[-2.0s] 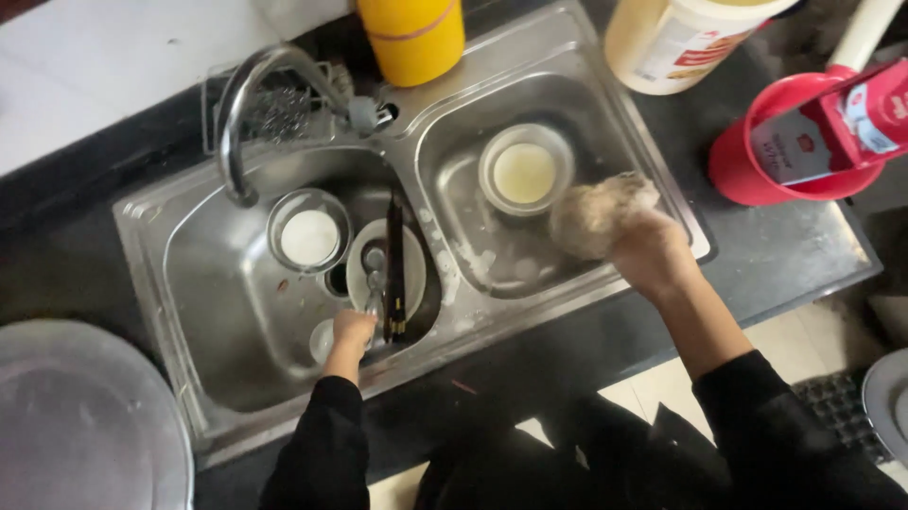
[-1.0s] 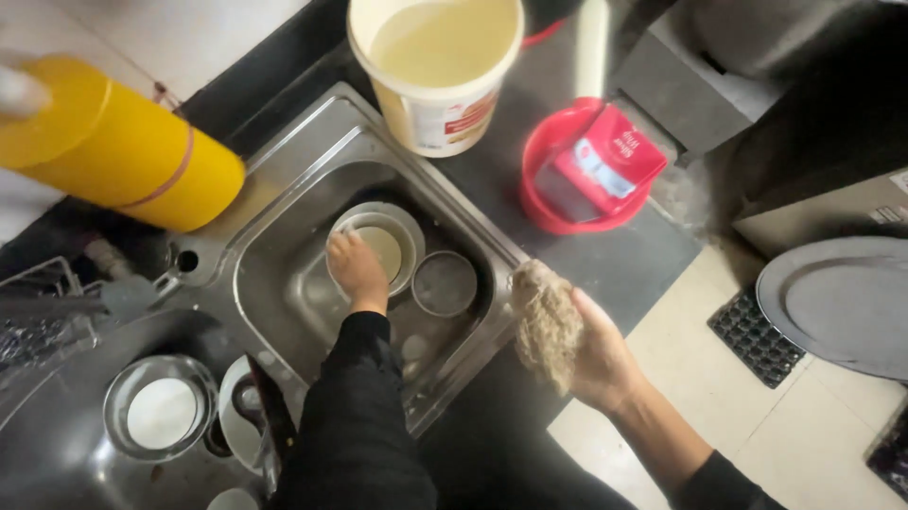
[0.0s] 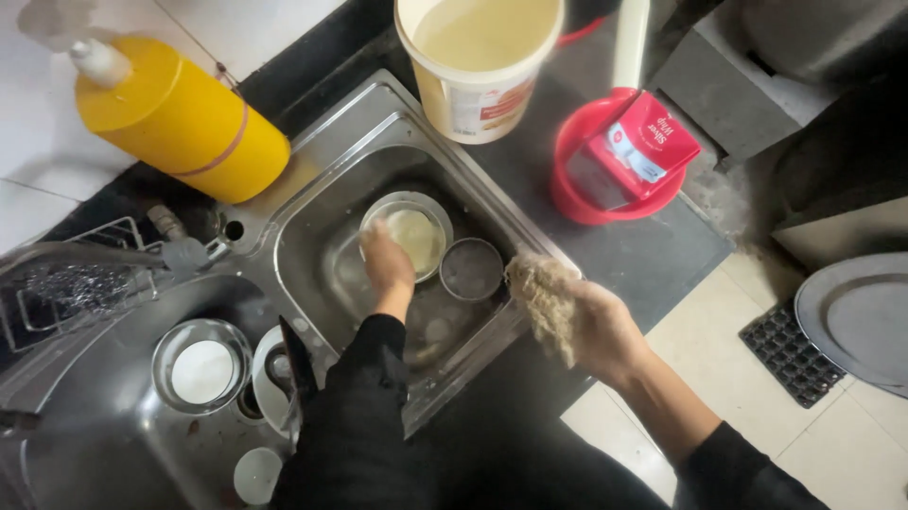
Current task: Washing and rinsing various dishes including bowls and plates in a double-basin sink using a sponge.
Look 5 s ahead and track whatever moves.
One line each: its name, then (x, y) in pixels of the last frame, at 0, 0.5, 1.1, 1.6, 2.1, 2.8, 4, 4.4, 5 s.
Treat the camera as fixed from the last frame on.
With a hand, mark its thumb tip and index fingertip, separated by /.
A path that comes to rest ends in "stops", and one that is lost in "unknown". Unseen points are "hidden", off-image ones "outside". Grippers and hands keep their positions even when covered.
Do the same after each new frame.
beige dish sponge cloth: (546, 305) (389, 309) (365, 336) (354, 364) (382, 342) (386, 310) (361, 315) (309, 367) (342, 325)
small white bowl with dark rim: (409, 239) (374, 308) (343, 394) (328, 353) (354, 333) (351, 341) (303, 349) (321, 349) (326, 351)
left hand: (383, 242)/(378, 226) (362, 318)/(337, 291) (299, 404)/(312, 350) (297, 364)/(303, 320) (329, 355)/(327, 310) (333, 343)/(336, 326) (283, 369)/(271, 351) (281, 361)/(286, 346) (278, 348)/(293, 322)
right hand: (554, 272)/(531, 286) (376, 378)/(374, 316) (397, 345)/(405, 336) (366, 377)/(370, 362) (372, 363)/(384, 346) (410, 313)/(418, 311) (354, 336)/(346, 329) (293, 406)/(283, 364) (346, 352)/(342, 342)

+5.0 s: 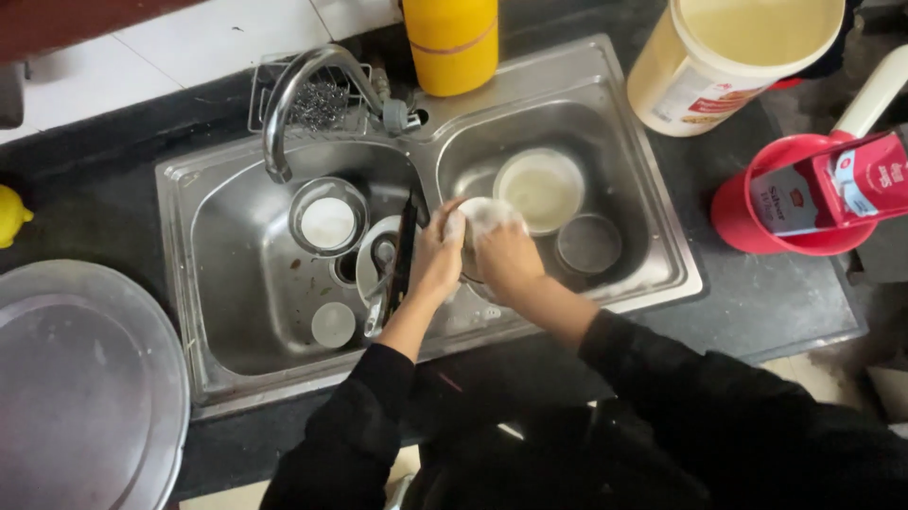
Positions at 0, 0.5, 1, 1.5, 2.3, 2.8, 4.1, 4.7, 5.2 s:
beige dish sponge cloth: (488, 227) (473, 239) (495, 188) (522, 260) (531, 259) (531, 263) (601, 267) (673, 268) (725, 296)
small white bowl with dark rim: (482, 235) (472, 228) (475, 236) (476, 239) (476, 252) (478, 259) (337, 324) (332, 318) (332, 318)
left hand: (460, 210)/(466, 200) (451, 216)/(456, 199) (480, 254)/(493, 253) (452, 234)/(444, 230) (442, 223)/(436, 230) (465, 234)/(439, 237) (307, 336)/(300, 330) (502, 239)/(501, 224) (569, 246)/(557, 241)
right hand: (482, 249)/(480, 241) (472, 265)/(474, 249) (467, 212)/(477, 174) (494, 202)/(472, 203) (495, 234)/(502, 225) (497, 242)/(509, 234) (604, 220)/(595, 236) (694, 228)/(674, 231) (733, 262)/(707, 262)

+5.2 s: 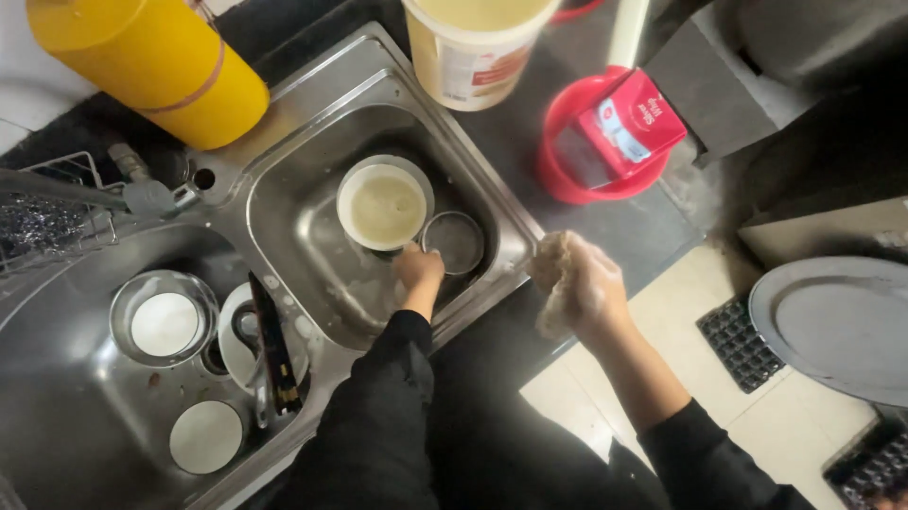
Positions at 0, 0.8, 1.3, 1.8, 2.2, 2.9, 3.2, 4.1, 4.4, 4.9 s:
beige dish sponge cloth: (555, 280) (540, 278) (516, 272) (428, 257) (363, 320) (330, 289) (340, 273) (355, 291) (329, 268) (328, 309)
clear plastic container: (453, 242) (417, 277) (365, 264) (366, 276) (336, 330) (288, 296) (313, 323) (309, 358) (281, 287) (327, 260)
left hand: (431, 250)/(419, 248) (391, 279)/(383, 266) (345, 277)/(331, 257) (340, 273)/(321, 251) (319, 317)/(341, 273) (267, 292)/(261, 258) (293, 309)/(297, 260) (301, 305)/(312, 273) (262, 288)/(256, 267) (350, 281)/(323, 259)
right hand: (547, 246)/(531, 249) (541, 232)/(538, 234) (508, 218)/(504, 230) (413, 253)/(432, 228) (363, 361)/(375, 333) (328, 315)/(344, 299) (375, 283)/(381, 272) (349, 287)/(335, 275) (336, 292)/(321, 283) (327, 326)/(314, 269)

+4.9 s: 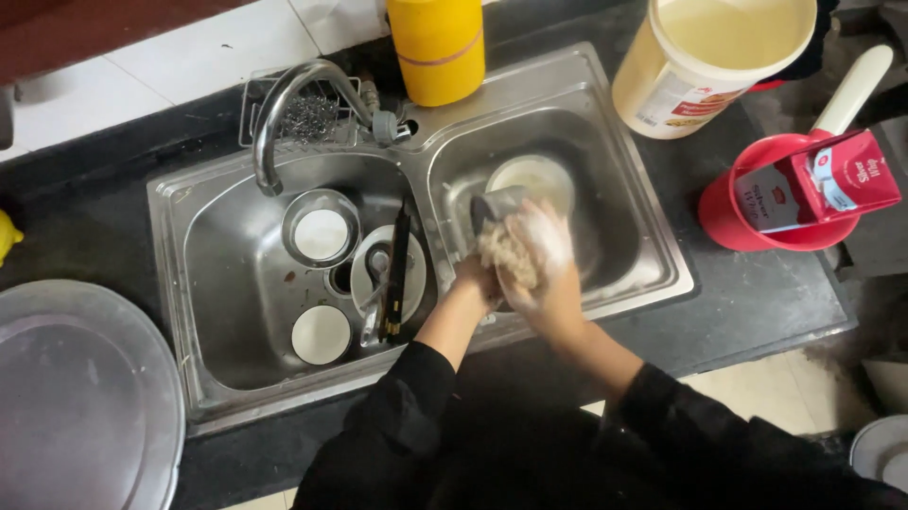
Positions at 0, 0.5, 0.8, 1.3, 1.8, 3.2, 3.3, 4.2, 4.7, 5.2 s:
beige dish sponge cloth: (508, 252) (492, 198) (504, 184) (512, 190) (516, 206) (475, 203) (454, 222) (488, 261) (502, 249) (508, 234)
clear plastic container: (499, 220) (520, 269) (488, 237) (478, 252) (477, 244) (448, 243) (453, 264) (462, 266) (474, 259) (397, 253)
left hand: (501, 247)/(479, 223) (509, 223)/(530, 217) (497, 225)/(479, 217) (449, 227)/(470, 225) (482, 247)/(477, 233) (455, 266)/(420, 232) (467, 263)/(433, 225) (443, 245)/(457, 244) (480, 240)/(453, 221) (375, 231)/(384, 236)
right hand: (500, 266)/(512, 215) (492, 225)/(475, 209) (500, 191)/(483, 205) (495, 214)/(497, 197) (492, 212)/(488, 194) (472, 263)/(468, 233) (455, 266)/(458, 241) (483, 263)/(487, 253) (472, 220)/(481, 239) (503, 196)/(490, 207)

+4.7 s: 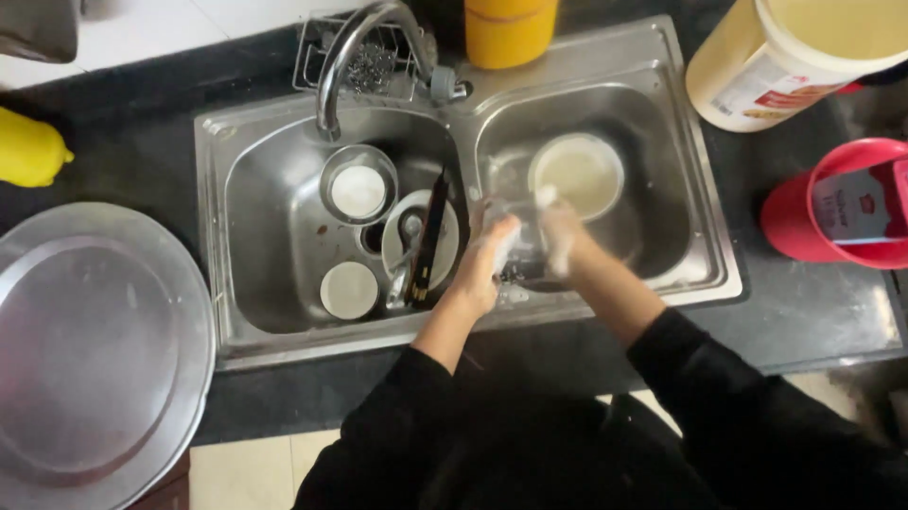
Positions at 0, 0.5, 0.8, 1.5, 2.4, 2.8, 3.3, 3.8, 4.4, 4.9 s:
beige dish sponge cloth: (548, 234) (559, 218) (624, 228) (679, 241) (695, 225) (595, 215) (534, 212) (537, 243) (560, 199) (571, 168)
clear plastic container: (516, 241) (438, 225) (406, 256) (391, 242) stops
small cream bowl: (561, 256) (561, 256) (561, 256) (563, 243) (625, 231) (618, 204) (551, 198) (535, 249) (522, 192) (580, 225)
left hand: (528, 221)/(498, 199) (420, 200)/(426, 206) (376, 242)/(396, 256) (541, 240)/(522, 226) (590, 250)/(594, 233) (575, 208)/(579, 187) (521, 210)/(554, 174) (523, 222)/(539, 214) (499, 212)/(492, 180) (526, 204)/(516, 187)
right hand: (523, 200)/(526, 221) (559, 178)/(546, 188) (685, 243)/(643, 244) (701, 251)/(673, 237) (690, 220)/(679, 210) (551, 233)/(564, 230) (508, 245)/(537, 241) (551, 271)/(561, 262) (552, 218)/(555, 218) (551, 179)/(539, 184)

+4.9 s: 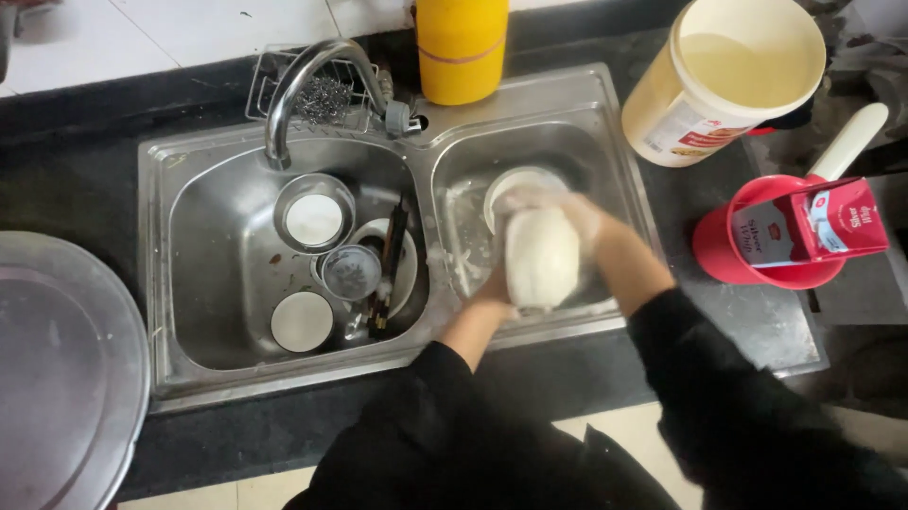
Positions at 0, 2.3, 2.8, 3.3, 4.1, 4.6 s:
beige dish sponge cloth: (531, 201) hidden hidden hidden (612, 288) (615, 265)
small cream bowl: (541, 256) hidden hidden (509, 238) (330, 224) (325, 207)

